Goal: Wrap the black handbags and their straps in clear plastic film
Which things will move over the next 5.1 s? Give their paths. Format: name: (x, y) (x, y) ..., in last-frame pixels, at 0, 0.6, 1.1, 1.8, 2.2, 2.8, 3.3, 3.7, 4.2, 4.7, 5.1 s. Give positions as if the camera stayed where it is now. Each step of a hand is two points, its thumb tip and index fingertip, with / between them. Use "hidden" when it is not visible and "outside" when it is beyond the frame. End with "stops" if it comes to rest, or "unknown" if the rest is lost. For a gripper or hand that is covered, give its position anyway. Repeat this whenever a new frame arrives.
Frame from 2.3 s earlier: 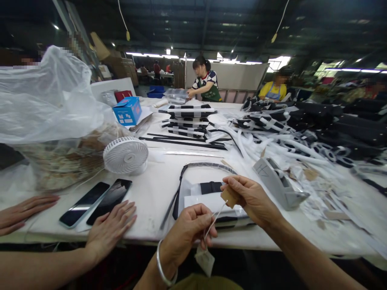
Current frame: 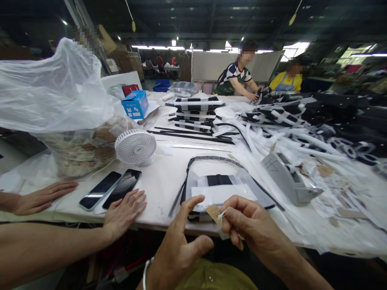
brown and white hang tags on string: (216, 217) (221, 235) (227, 212) (203, 174) (203, 178) (202, 178) (204, 174) (197, 176) (198, 177) (198, 176) (187, 175)
left hand: (212, 237)/(203, 205) (211, 226)/(213, 241) (180, 181)/(191, 181) (123, 201)/(135, 189) (131, 193)/(136, 188) (183, 175)/(181, 174) (181, 170)/(178, 172) (177, 167)/(176, 169) (184, 170)/(181, 173) (183, 172)/(181, 175) (181, 168)/(180, 171)
right hand: (225, 210)/(223, 217) (241, 254)/(243, 249) (213, 167)/(217, 177) (191, 169)/(197, 170) (191, 175)/(194, 175) (193, 173)/(190, 170) (196, 172)/(192, 170) (184, 174)/(181, 174) (184, 173)/(184, 174) (187, 172)/(187, 173) (188, 164)/(189, 172)

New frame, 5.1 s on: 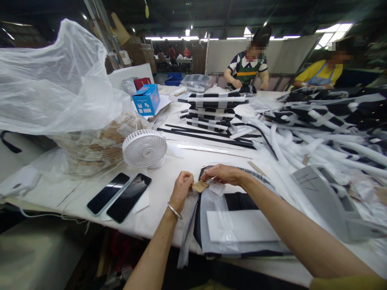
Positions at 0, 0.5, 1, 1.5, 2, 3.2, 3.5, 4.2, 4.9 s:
brown and white hang tags on string: (201, 186) (201, 186) (198, 182) (197, 183) (193, 180) (198, 178) (183, 184) (186, 215) (188, 212)
left hand: (194, 176)/(193, 179) (201, 185)/(196, 176) (198, 182)/(193, 178) (197, 182)/(193, 178) (187, 174)/(183, 171) (196, 183)/(197, 180) (178, 186)/(179, 186) (185, 205)/(187, 208) (203, 178)/(203, 179)
right hand: (203, 173)/(204, 182) (210, 181)/(202, 170) (197, 193)/(193, 184) (201, 183)/(195, 182) (197, 180)/(195, 183) (199, 180)/(196, 183) (208, 183)/(198, 179) (233, 180)/(225, 171) (280, 239)/(270, 212)

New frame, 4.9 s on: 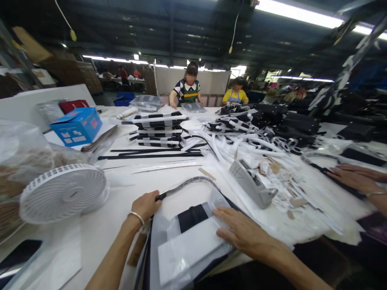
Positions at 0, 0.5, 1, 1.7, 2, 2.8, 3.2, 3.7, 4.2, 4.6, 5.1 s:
black handbag with film-wrapped strap: (193, 240) (195, 236) (197, 235) (193, 242) (192, 243) (189, 243) (188, 244) (191, 245) (192, 241) (196, 239) (212, 236)
left hand: (157, 201)/(157, 203) (162, 191)/(163, 193) (161, 191)/(161, 184) (156, 194)/(162, 192) (153, 197)/(157, 192) (154, 194)/(160, 191) (155, 196)/(161, 191) (155, 196)/(160, 198) (148, 201)/(151, 202) (157, 194)/(157, 186) (215, 187)/(216, 188)
right hand: (219, 233)/(213, 212) (217, 180)/(217, 185) (176, 182)/(177, 183) (159, 197)/(162, 196) (159, 196)/(158, 198) (147, 207)/(153, 203) (144, 216)/(147, 208) (143, 219)/(145, 211) (149, 208)/(151, 197) (177, 190)/(177, 191) (212, 193)/(219, 195)

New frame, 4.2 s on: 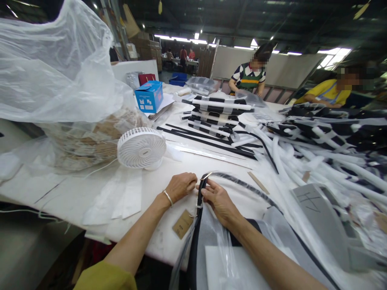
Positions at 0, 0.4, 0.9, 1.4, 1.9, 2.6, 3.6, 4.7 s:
black handbag with film-wrapped strap: (245, 252) (248, 252) (254, 252) (248, 253) (252, 257) (247, 254) (247, 253) (247, 257)
left hand: (194, 181)/(196, 184) (204, 179)/(205, 171) (269, 201)/(269, 203) (205, 183)/(207, 182) (207, 188)/(208, 178) (209, 194)/(215, 185) (210, 196)/(216, 188) (215, 193)/(210, 188)
right hand: (201, 191)/(200, 180) (229, 186)/(227, 186) (264, 206)/(272, 213) (268, 208)/(269, 210) (246, 191)/(248, 198) (223, 186)/(221, 184) (230, 189)/(228, 192) (224, 197)/(225, 204)

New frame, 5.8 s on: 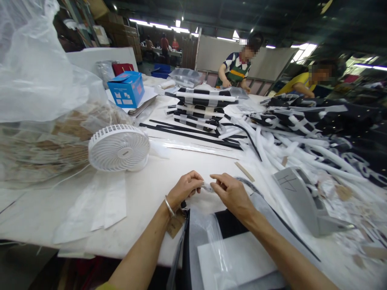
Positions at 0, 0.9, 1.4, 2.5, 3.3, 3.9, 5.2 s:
left hand: (203, 182)/(202, 183) (205, 182)/(208, 181) (207, 187)/(207, 185) (204, 193)/(207, 186) (198, 177)/(197, 180) (195, 176)/(196, 175) (197, 185)/(201, 187)
right hand: (213, 184)/(209, 178) (220, 182)/(217, 185) (212, 183)/(210, 186) (210, 187)/(210, 192) (205, 184)/(206, 186) (198, 187)/(198, 191) (187, 200)/(191, 205)

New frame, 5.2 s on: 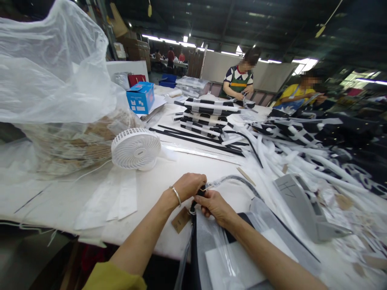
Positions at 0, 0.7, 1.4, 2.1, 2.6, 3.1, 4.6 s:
black handbag with film-wrapped strap: (241, 246) (246, 250) (246, 242) (243, 238) (243, 232) (242, 229) hidden
left hand: (202, 185)/(205, 187) (198, 194)/(200, 196) (205, 196)/(206, 183) (211, 175)/(206, 169) (206, 185)/(207, 177) (217, 174)/(212, 176) unknown
right hand: (193, 197)/(196, 202) (206, 195)/(205, 194) (210, 197)/(207, 199) (210, 177)/(203, 173) (220, 175)/(221, 176) (218, 173)/(214, 171) (318, 167)/(313, 161)

